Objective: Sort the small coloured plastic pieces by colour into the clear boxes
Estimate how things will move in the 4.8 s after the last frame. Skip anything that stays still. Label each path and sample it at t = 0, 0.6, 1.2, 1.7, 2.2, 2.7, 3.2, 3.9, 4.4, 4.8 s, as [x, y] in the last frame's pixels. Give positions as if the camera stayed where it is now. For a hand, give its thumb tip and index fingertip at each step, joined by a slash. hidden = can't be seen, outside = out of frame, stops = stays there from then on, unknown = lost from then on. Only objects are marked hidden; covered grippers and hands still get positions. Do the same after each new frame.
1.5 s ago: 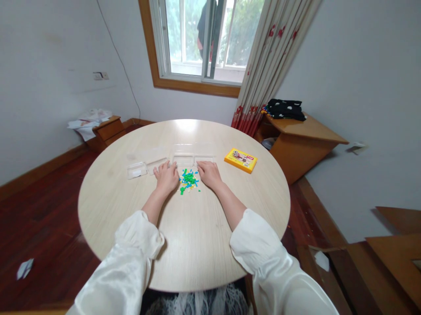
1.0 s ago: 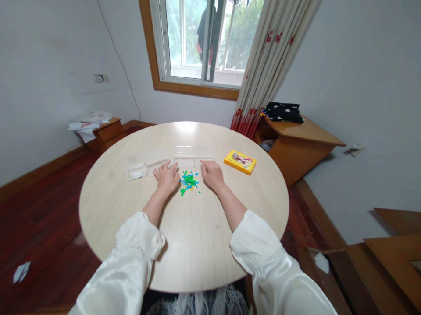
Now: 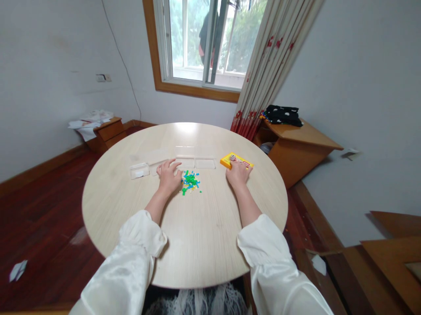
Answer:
yellow hinged plastic box: [236, 163] [236, 163] [239, 153] [192, 161] [183, 164] [183, 163] [183, 162] [190, 159] [195, 160] [197, 159]
left hand: [179, 171]/[182, 165] [178, 170]/[182, 165] [176, 166]/[181, 162] [172, 157]/[188, 157] [177, 160]/[189, 156] [166, 156]/[187, 156] [166, 158]/[185, 155] [171, 158]/[184, 157] [178, 162]/[187, 159] [180, 163]/[189, 160]
right hand: [231, 168]/[231, 162] [229, 168]/[243, 161] [229, 160]/[248, 152] [188, 174]/[200, 155] [181, 180]/[192, 158] [180, 178]/[192, 156] [184, 172]/[192, 156] [209, 157]/[204, 162] [208, 158]/[197, 160] [206, 157]/[196, 159]

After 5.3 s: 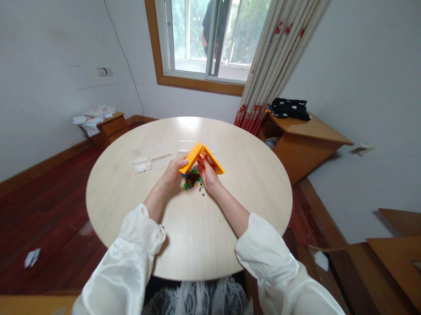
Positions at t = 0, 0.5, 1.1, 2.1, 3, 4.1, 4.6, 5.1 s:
yellow hinged plastic box: [199, 156] [200, 157] [193, 154] [188, 145] [187, 143] [244, 143] [237, 153] [236, 155]
left hand: [186, 161]/[194, 149] [181, 159]/[191, 149] [174, 155]/[185, 148] [166, 150]/[187, 149] [163, 150]/[179, 145] [153, 157]/[154, 159] stops
right hand: [202, 155]/[197, 155] [204, 152]/[198, 150] [206, 152]/[201, 150] [204, 154]/[202, 148] [185, 174]/[180, 171] [242, 161]/[239, 160] [239, 166]/[238, 164] [242, 168]/[238, 167]

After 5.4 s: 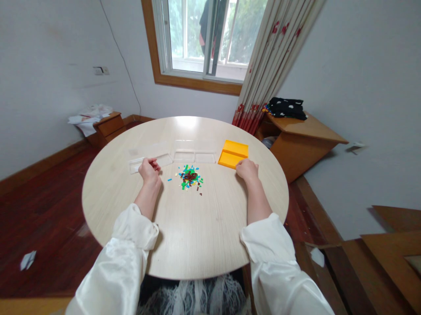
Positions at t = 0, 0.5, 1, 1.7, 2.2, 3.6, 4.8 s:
left hand: [151, 161]/[153, 161] [161, 160]/[166, 162] [177, 163]/[181, 162] [187, 164]/[190, 163] [185, 161]/[189, 162] [188, 167]/[189, 169] [185, 162]/[188, 165]
right hand: [241, 166]/[237, 168] [233, 159]/[226, 158] [192, 169]/[191, 162] [192, 170]/[185, 167] [194, 168]/[188, 166] [184, 180]/[183, 176] [197, 173]/[188, 170]

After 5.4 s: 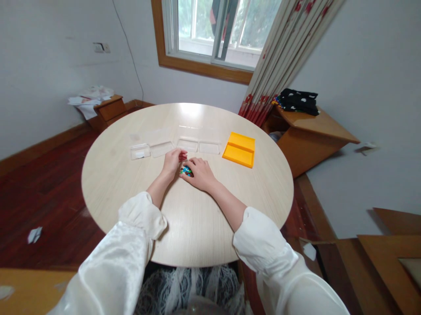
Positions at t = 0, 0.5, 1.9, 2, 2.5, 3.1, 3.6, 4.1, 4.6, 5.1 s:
pile of small coloured plastic pieces: [187, 171] hidden [193, 172] [194, 173] [195, 173] [184, 176] [187, 170] [188, 171] [193, 173] [197, 173]
left hand: [181, 151]/[185, 153] [187, 153]/[191, 156] [189, 151]/[191, 155] [187, 150]/[190, 154] [180, 149]/[184, 151] [171, 147]/[176, 147] [177, 149]/[181, 150] [186, 152]/[189, 154] [189, 149]/[192, 155] [189, 148]/[192, 154]
right hand: [180, 175]/[183, 167] [185, 167]/[185, 167] [196, 157]/[192, 160] [201, 155]/[196, 158] [204, 155]/[199, 156] [169, 190]/[173, 166] [184, 170]/[185, 166] [190, 160]/[189, 165] [198, 156]/[194, 162] [206, 152]/[202, 154]

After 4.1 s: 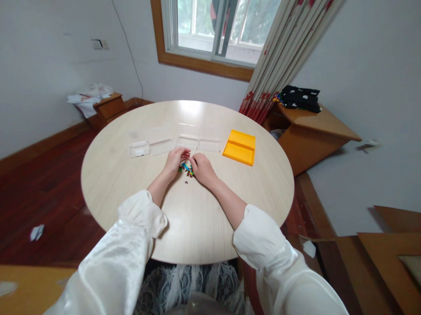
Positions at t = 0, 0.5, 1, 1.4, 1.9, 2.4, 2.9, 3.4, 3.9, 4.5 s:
pile of small coloured plastic pieces: [188, 169] [193, 171] stops
right hand: [190, 159]/[189, 163] [198, 154]/[195, 160] [207, 150]/[202, 152] [199, 154]/[193, 154] [199, 154]/[194, 156] [199, 153]/[196, 155] [202, 150]/[200, 153] stops

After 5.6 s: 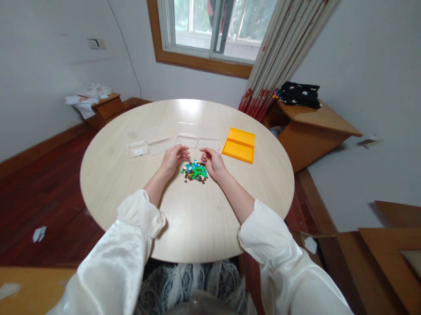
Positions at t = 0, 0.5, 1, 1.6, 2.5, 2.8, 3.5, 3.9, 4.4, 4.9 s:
left hand: [183, 143]/[187, 149] [168, 140]/[173, 142] [153, 154]/[152, 149] [156, 154]/[159, 153] [153, 153]/[153, 151] [153, 153]/[153, 152] [156, 153]/[156, 151] [155, 153]/[156, 151] [156, 152]/[157, 146] [163, 156]/[164, 149]
right hand: [204, 148]/[202, 150] [204, 147]/[202, 150] [204, 148]/[201, 151] [204, 147]/[199, 152] [197, 150]/[196, 145] [197, 150]/[195, 146] [197, 150]/[195, 147] [197, 150]/[194, 147] [204, 146]/[201, 141] [210, 145]/[205, 142]

